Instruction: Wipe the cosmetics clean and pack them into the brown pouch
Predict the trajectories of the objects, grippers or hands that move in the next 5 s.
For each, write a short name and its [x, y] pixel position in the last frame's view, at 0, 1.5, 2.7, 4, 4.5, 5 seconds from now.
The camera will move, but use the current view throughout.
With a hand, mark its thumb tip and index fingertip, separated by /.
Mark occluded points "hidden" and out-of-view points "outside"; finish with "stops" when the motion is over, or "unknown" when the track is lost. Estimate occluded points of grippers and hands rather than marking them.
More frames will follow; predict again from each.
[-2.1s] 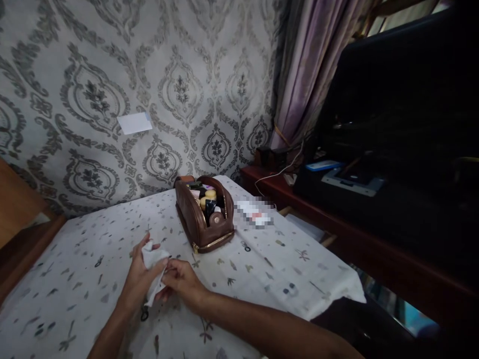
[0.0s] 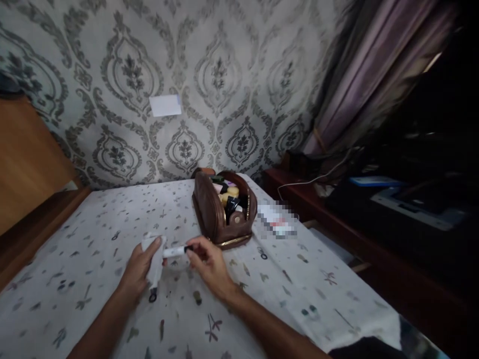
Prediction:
white wet wipe: [154, 259] [219, 165] [211, 168] [159, 219] stops
white cosmetic tube with black cap: [174, 251] [229, 177] [223, 184] stops
left hand: [166, 236]/[164, 247] [224, 164]/[219, 166] [216, 163]/[211, 165] [176, 184]/[168, 175] [205, 161]/[207, 171] unknown
right hand: [187, 250]/[186, 247] [242, 183]/[242, 183] [236, 183]/[235, 189] [249, 165]/[233, 176] unknown

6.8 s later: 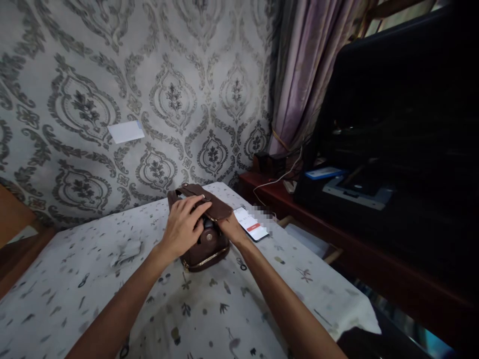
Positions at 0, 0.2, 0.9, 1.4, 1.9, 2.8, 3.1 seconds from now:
left hand: [200, 214]/[210, 204] [200, 213]/[209, 208] [198, 231]/[203, 221] [200, 232]/[202, 221] [199, 232]/[200, 220] [193, 211]/[174, 193] [189, 216]/[172, 193]
right hand: [207, 209]/[203, 196] [207, 213]/[204, 198] [218, 220]/[208, 218] [213, 227]/[207, 221] [213, 226]/[215, 202] [183, 208]/[184, 187] [177, 214]/[180, 194]

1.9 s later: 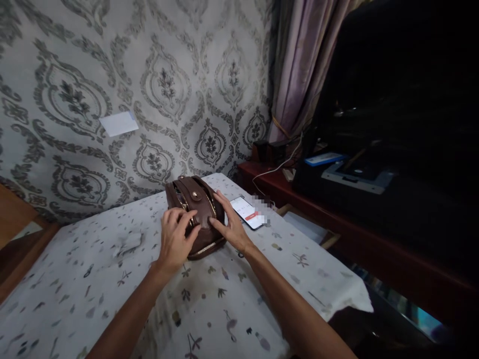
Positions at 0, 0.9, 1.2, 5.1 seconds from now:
left hand: [196, 222]/[196, 211] [190, 203]/[170, 185] [185, 208]/[168, 186] unknown
right hand: [209, 217]/[212, 193] [179, 199]/[181, 179] [174, 206]/[177, 186] [169, 203]/[173, 187]

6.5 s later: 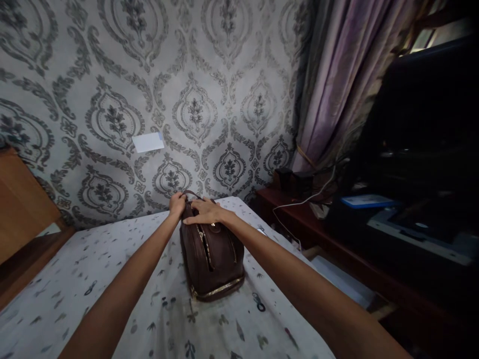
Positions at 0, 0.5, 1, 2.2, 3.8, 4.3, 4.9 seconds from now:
left hand: [188, 193]/[185, 192] [189, 194]/[185, 192] [186, 195]/[187, 200] [187, 196]/[189, 201] [198, 191]/[195, 191] [202, 192]/[200, 191] unknown
right hand: [184, 223]/[187, 213] [183, 219]/[190, 215] [184, 219]/[189, 215] [187, 218]/[187, 209] [192, 222]/[198, 210] [193, 224]/[199, 212] [192, 224]/[200, 216]

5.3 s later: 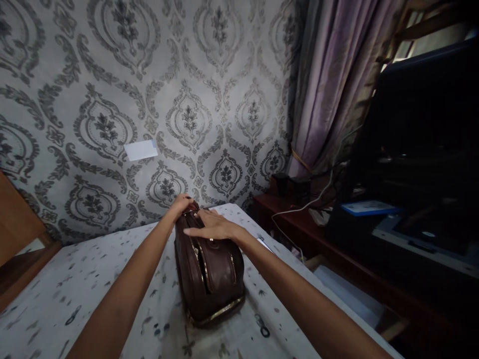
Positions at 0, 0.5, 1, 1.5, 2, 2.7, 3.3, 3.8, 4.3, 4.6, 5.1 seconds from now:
right hand: [184, 232]/[193, 221] [183, 223]/[190, 217] [187, 231]/[191, 219] [187, 231]/[191, 221] [188, 231]/[192, 220] [193, 237]/[202, 223] [192, 236]/[200, 225] [192, 237]/[201, 222] [191, 240]/[185, 230] [188, 239]/[185, 231] [183, 246]/[184, 232]

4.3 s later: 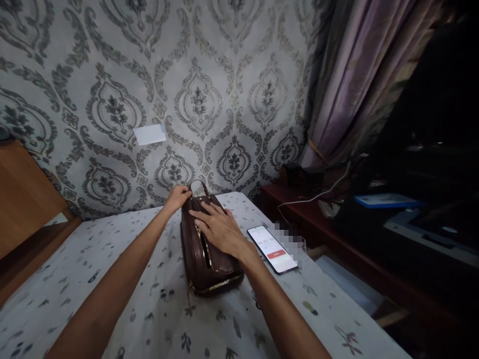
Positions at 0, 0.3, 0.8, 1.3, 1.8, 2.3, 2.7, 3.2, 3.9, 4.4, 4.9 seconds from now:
left hand: [191, 192]/[187, 197] [190, 192]/[188, 196] [190, 191]/[188, 195] [190, 193]/[188, 197] [204, 193]/[201, 191] unknown
right hand: [197, 220]/[191, 212] [193, 219]/[191, 212] [189, 225]/[190, 214] [190, 224]/[190, 214] [190, 225]/[193, 210] [191, 226]/[204, 209] [192, 226]/[203, 210] [191, 225]/[203, 210] [190, 230]/[193, 215] stops

